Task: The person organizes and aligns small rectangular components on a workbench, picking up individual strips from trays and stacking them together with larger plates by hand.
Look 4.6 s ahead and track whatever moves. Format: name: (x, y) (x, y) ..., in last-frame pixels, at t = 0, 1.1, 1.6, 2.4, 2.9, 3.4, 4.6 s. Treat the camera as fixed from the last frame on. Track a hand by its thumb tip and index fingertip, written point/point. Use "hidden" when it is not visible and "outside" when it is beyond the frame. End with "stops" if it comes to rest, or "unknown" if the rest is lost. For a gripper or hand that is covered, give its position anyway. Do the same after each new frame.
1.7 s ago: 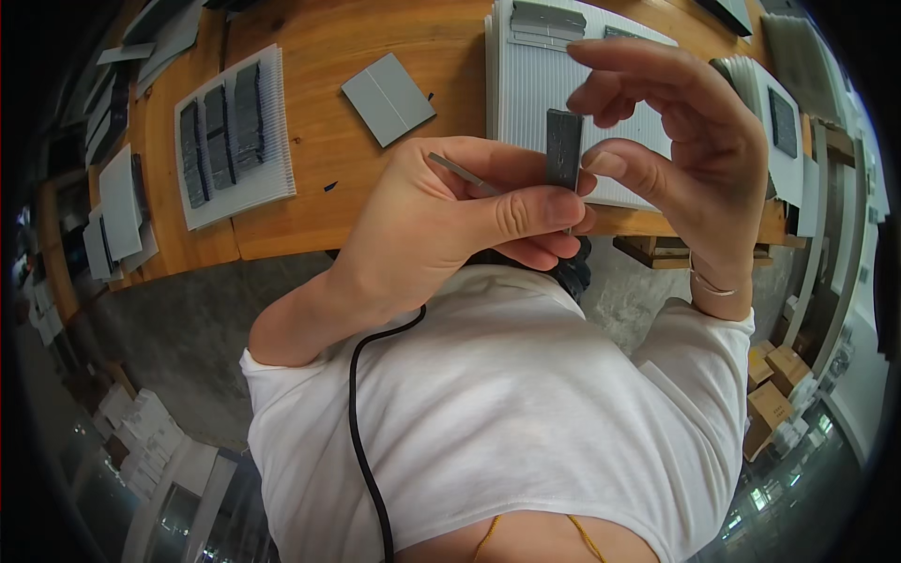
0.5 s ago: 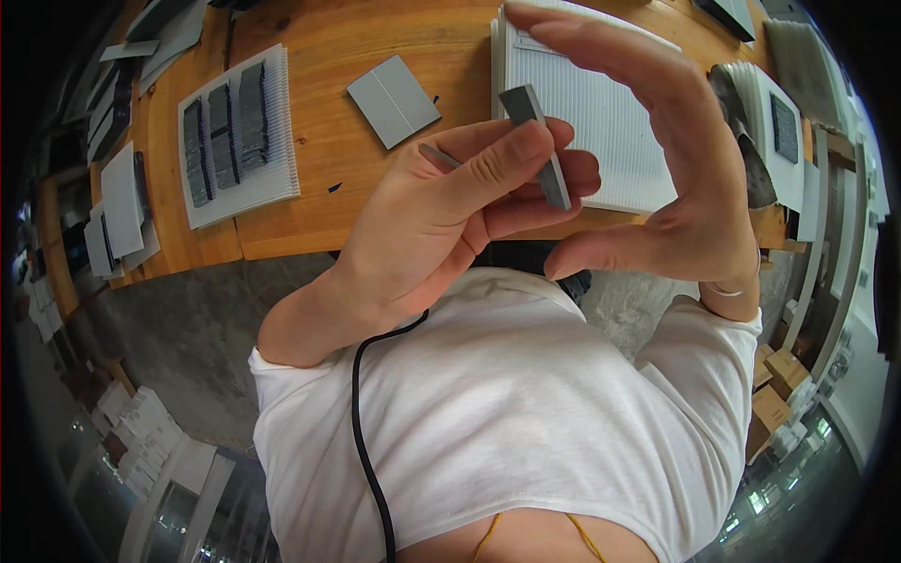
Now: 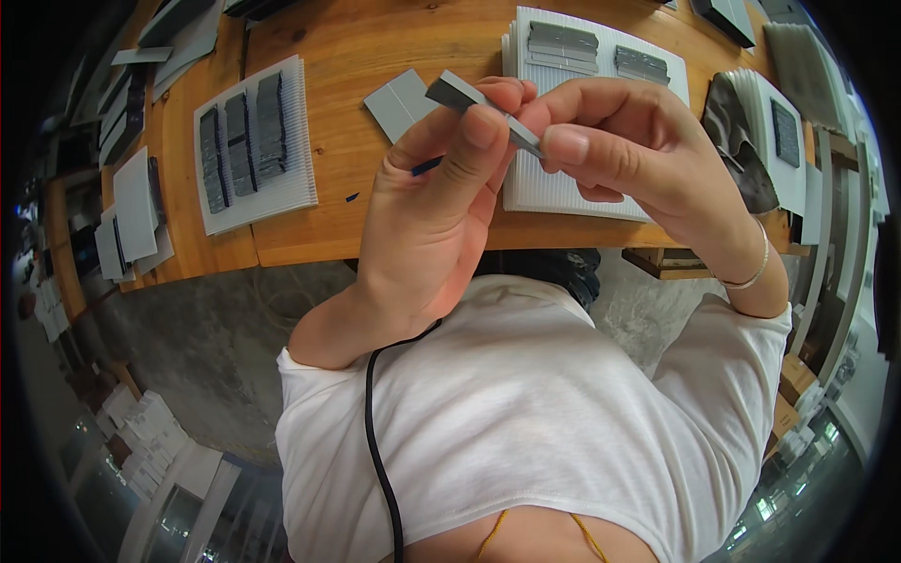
narrow grey strip bundle: (486, 113) (642, 95) (638, 90) (643, 90) stops
thin blue strip: (427, 166) (485, 135) (490, 131) (560, 128) (662, 99) (653, 96) hidden
grey cloth: (735, 141) (735, 141) (735, 141) (735, 141) (735, 141) (735, 141) (811, 228)
left hand: (469, 125)/(509, 96) (476, 79)/(516, 40) (488, 74)/(521, 38) (556, 54)/(630, 86) (535, 336)/(635, 374) unknown
right hand: (551, 147)/(521, 139) (672, 111)/(678, 95) (665, 102)/(675, 80) (609, 152)/(615, 126) (686, 119)/(695, 113) (667, 104)/(678, 97) (747, 158)/(766, 155)

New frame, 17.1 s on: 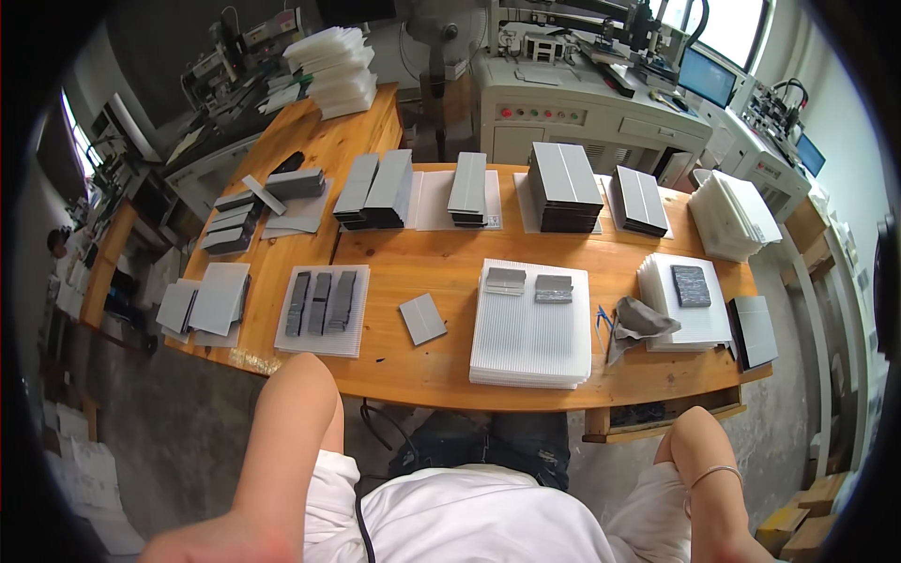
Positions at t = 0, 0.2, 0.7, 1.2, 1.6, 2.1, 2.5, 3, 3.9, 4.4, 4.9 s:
small stack of grey plates: (422, 320) (422, 320) (422, 320) (422, 320) (422, 320) (422, 320) (438, 315) (403, 329) (407, 358) stops

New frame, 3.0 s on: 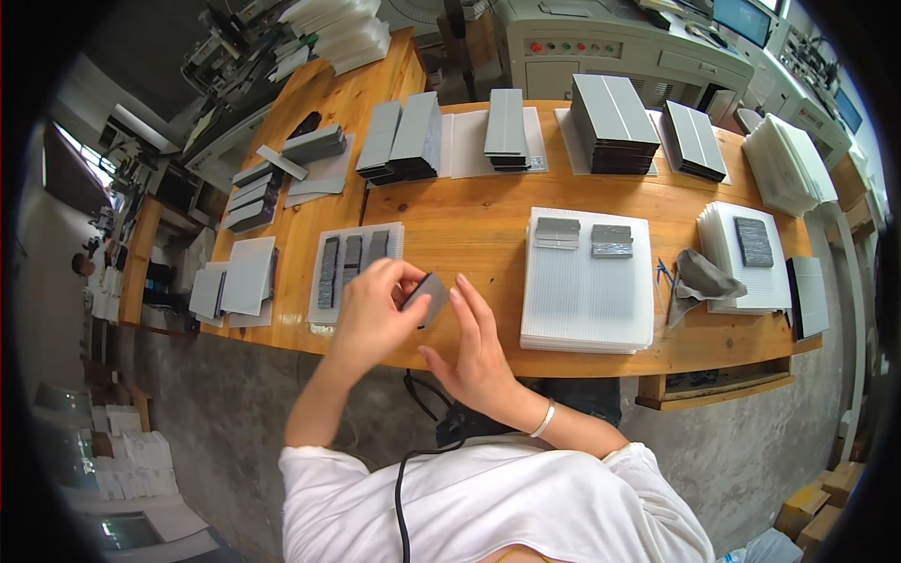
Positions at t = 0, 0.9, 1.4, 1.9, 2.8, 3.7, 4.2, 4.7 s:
small stack of grey plates: (427, 298) (436, 328) (436, 332) (439, 332) (508, 277) (538, 270) (546, 269) (545, 267)
left hand: (425, 298)/(419, 281) (444, 339)/(430, 330) (436, 342)/(423, 341) (439, 339)/(429, 335) (534, 289)/(531, 270) (569, 290)/(566, 278) (575, 287)/(575, 277) (578, 287)/(577, 276)
right hand: (432, 349)/(454, 292) (444, 351)/(430, 310) (438, 356)/(424, 322) (440, 356)/(431, 320) (558, 315)/(554, 289) (587, 295)/(582, 280) (593, 293)/(588, 280) (598, 294)/(593, 280)

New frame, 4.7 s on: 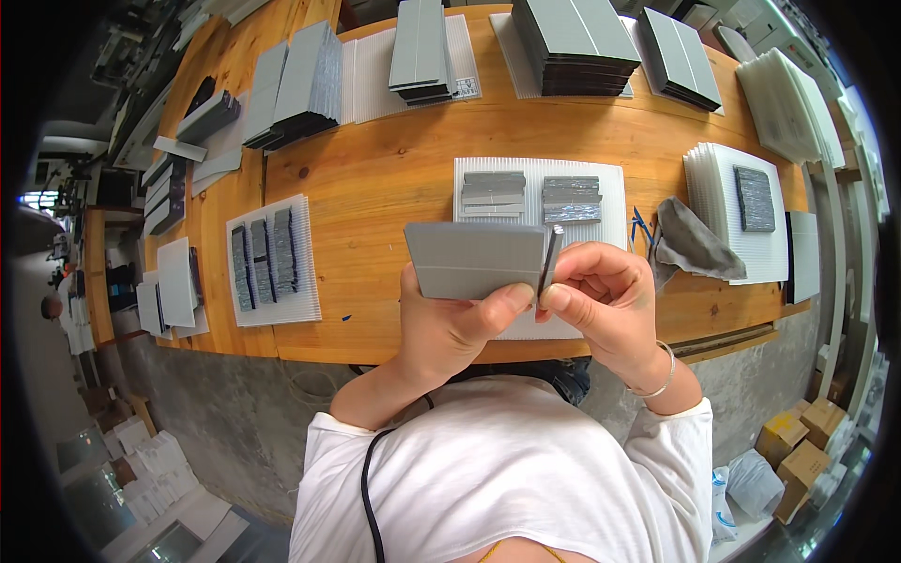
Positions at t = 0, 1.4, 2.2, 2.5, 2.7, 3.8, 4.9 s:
small stack of grey plates: (476, 260) (443, 245) (467, 272) (470, 269) (465, 267) (450, 252) (478, 280)
narrow grey strip bundle: (550, 267) (575, 225) stops
narrow grey strip bundle: hidden hidden hidden hidden (542, 270) (581, 234) (579, 231)
left hand: (524, 288)/(523, 268) (491, 271)/(482, 239) (513, 290)/(507, 267) unknown
right hand: (551, 300)/(545, 276) (573, 265)/(575, 232) (539, 300)/(531, 271) (542, 305)/(534, 277) (546, 308)/(538, 279) (595, 246)/(602, 224) (546, 316)/(537, 285)

